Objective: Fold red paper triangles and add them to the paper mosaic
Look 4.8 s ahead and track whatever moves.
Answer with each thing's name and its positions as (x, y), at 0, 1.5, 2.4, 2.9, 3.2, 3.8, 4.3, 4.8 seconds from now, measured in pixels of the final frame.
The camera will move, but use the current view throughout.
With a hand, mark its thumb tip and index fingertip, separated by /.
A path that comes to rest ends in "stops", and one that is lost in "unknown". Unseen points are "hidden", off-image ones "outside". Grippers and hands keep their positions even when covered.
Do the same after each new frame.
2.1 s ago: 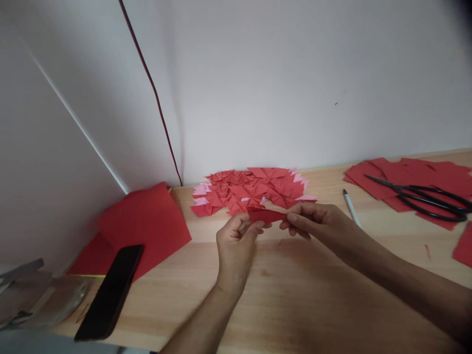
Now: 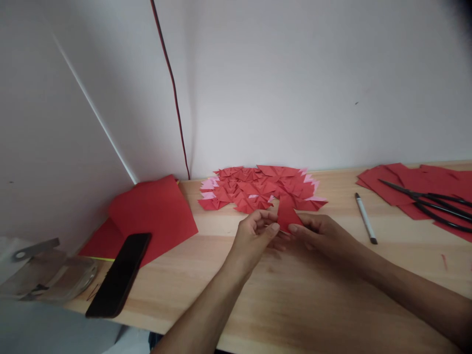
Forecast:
red paper triangle: (287, 215) (286, 218) (286, 219) (289, 222) (293, 223) (284, 217) (279, 217) (288, 227)
left hand: (286, 225)/(280, 221) (287, 232)/(274, 232) (284, 231)/(284, 229) (279, 233)/(284, 229) (280, 234)/(287, 231) (280, 225)/(277, 241) (274, 220)/(271, 238) (278, 223)/(273, 239)
right hand: (287, 227)/(295, 239) (288, 228)/(292, 241) (286, 230)/(289, 241) (284, 235)/(291, 247) (284, 238)/(297, 247) (284, 233)/(299, 250) (284, 231)/(295, 252) (288, 233)/(287, 233)

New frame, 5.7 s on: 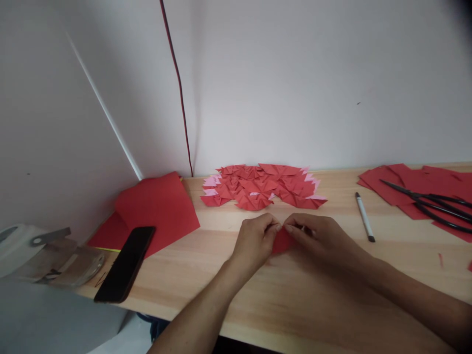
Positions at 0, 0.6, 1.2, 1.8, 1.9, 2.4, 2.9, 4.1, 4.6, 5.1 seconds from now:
red paper triangle: (282, 242) (280, 245) (274, 234) (283, 242) (283, 242) (281, 240) (280, 237) (283, 239) (287, 234) (286, 229)
left hand: (278, 226)/(280, 235) (279, 228)/(278, 235) (269, 220)/(267, 228) (279, 226)/(278, 232) (279, 227)/(278, 233) (280, 225)/(276, 231) (276, 224)/(277, 230) (277, 226)/(276, 233) (278, 226)/(278, 237) (277, 224)/(268, 236)
right hand: (288, 226)/(288, 237) (290, 231)/(292, 242) (286, 227)/(304, 240) (286, 224)/(301, 239) (285, 226)/(300, 240) (284, 224)/(298, 238) (284, 221)/(298, 235) (282, 221)/(289, 233) (286, 217)/(292, 230) (288, 212)/(296, 226)

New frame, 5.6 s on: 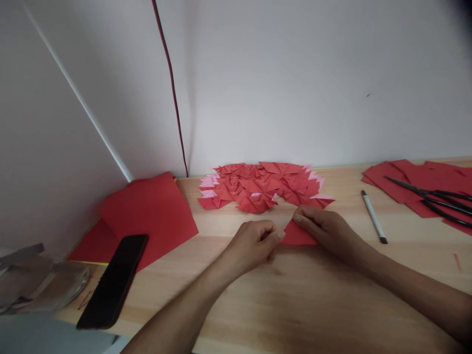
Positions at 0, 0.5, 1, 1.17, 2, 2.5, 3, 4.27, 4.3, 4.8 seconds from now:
red paper triangle: (297, 234) (294, 251) (285, 242) (285, 246) (292, 251) (291, 246) (297, 252) (301, 257) (300, 256) (289, 247)
left hand: (286, 234)/(277, 249) (287, 235)/(291, 240) (279, 228)/(281, 235) (279, 228)/(280, 237) (289, 232)/(286, 241) (285, 232)/(286, 241) (290, 240)/(285, 250) (298, 242)/(295, 250) (297, 240)/(294, 249) (288, 230)/(286, 243)
right hand: (294, 217)/(305, 231) (287, 227)/(302, 242) (289, 228)/(302, 242) (289, 229)/(304, 244) (292, 230)/(297, 244) (292, 229)/(303, 245) (294, 227)/(307, 243) (293, 229)/(312, 247) (293, 229)/(312, 246) (291, 229)/(305, 244)

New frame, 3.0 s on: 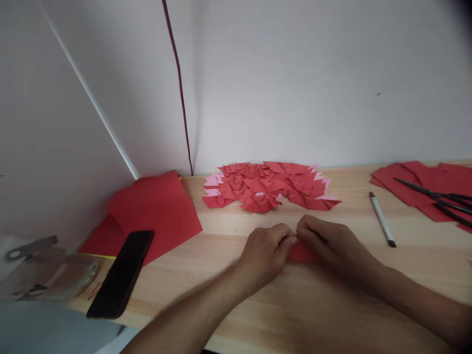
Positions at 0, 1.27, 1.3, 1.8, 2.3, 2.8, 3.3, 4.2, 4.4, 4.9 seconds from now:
red paper triangle: (301, 252) (305, 257) (303, 256) (293, 246) (289, 240) (292, 245) (293, 246) (274, 223) (274, 222) (290, 249)
left hand: (294, 240)/(288, 250) (302, 242)/(299, 250) (300, 241)/(297, 249) (292, 230)/(289, 243) (283, 224)/(281, 239) (289, 229)/(286, 241) (290, 232)/(293, 244) (268, 211)/(269, 220) (267, 210)/(267, 219) (289, 233)/(287, 246)
right hand: (298, 227)/(311, 244) (297, 229)/(316, 247) (297, 229)/(316, 247) (295, 229)/(309, 245) (296, 227)/(317, 244) (296, 228)/(304, 243) (296, 232)/(306, 249) (295, 235)/(309, 258) (301, 226)/(327, 244) (296, 234)/(299, 246)

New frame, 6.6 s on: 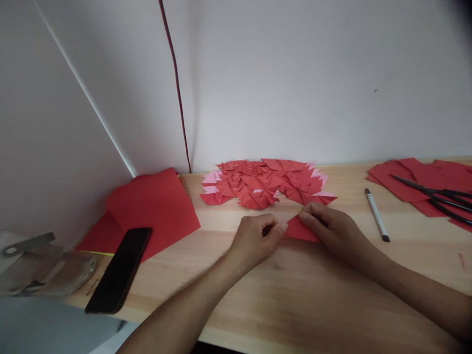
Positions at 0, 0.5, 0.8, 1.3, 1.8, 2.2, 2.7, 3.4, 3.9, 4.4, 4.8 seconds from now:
red paper triangle: (299, 230) (295, 250) (298, 233) (305, 231) (306, 233) (300, 225) (285, 226) stops
left hand: (287, 225)/(277, 239) (290, 234)/(285, 244) (285, 231)/(278, 242) (289, 224)/(280, 235) (290, 226)/(282, 237) (298, 237)/(297, 235) (289, 232)/(288, 232) (271, 217)/(266, 230) (273, 237)/(277, 239) (279, 231)/(274, 237) (276, 228)/(271, 235)
right hand: (298, 214)/(307, 228) (291, 228)/(310, 244) (299, 215)/(314, 233) (306, 212)/(290, 215) (307, 217)/(288, 218) (298, 217)/(299, 227) (301, 226)/(288, 219) (296, 233)/(289, 241) (292, 231)/(292, 239) (289, 223)/(298, 234) (288, 223)/(299, 232)

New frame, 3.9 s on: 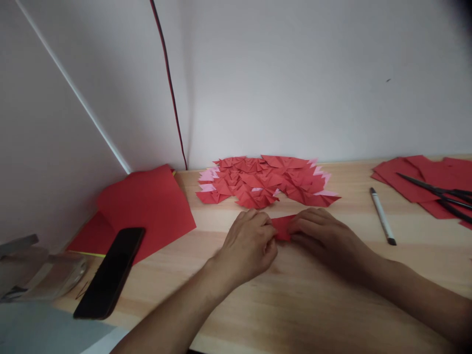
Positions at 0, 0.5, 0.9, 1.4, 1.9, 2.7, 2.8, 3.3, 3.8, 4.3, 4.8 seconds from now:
left hand: (272, 239)/(276, 241) (279, 233)/(273, 239) (275, 230)/(270, 237) (274, 233)/(270, 240) (275, 236)/(273, 242) (275, 235)/(274, 236) (274, 236)/(277, 235) (274, 246)/(285, 237) (279, 251)/(283, 239) (271, 258)/(285, 239) (268, 260)/(282, 238)
right hand: (293, 234)/(292, 241) (289, 225)/(298, 236) (288, 224)/(299, 234) (295, 227)/(305, 238) (296, 229)/(304, 240) (297, 228)/(304, 239) (297, 228)/(304, 240) (298, 228)/(305, 240) (298, 229)/(305, 239) (307, 253)/(285, 242) (305, 254)/(286, 238)

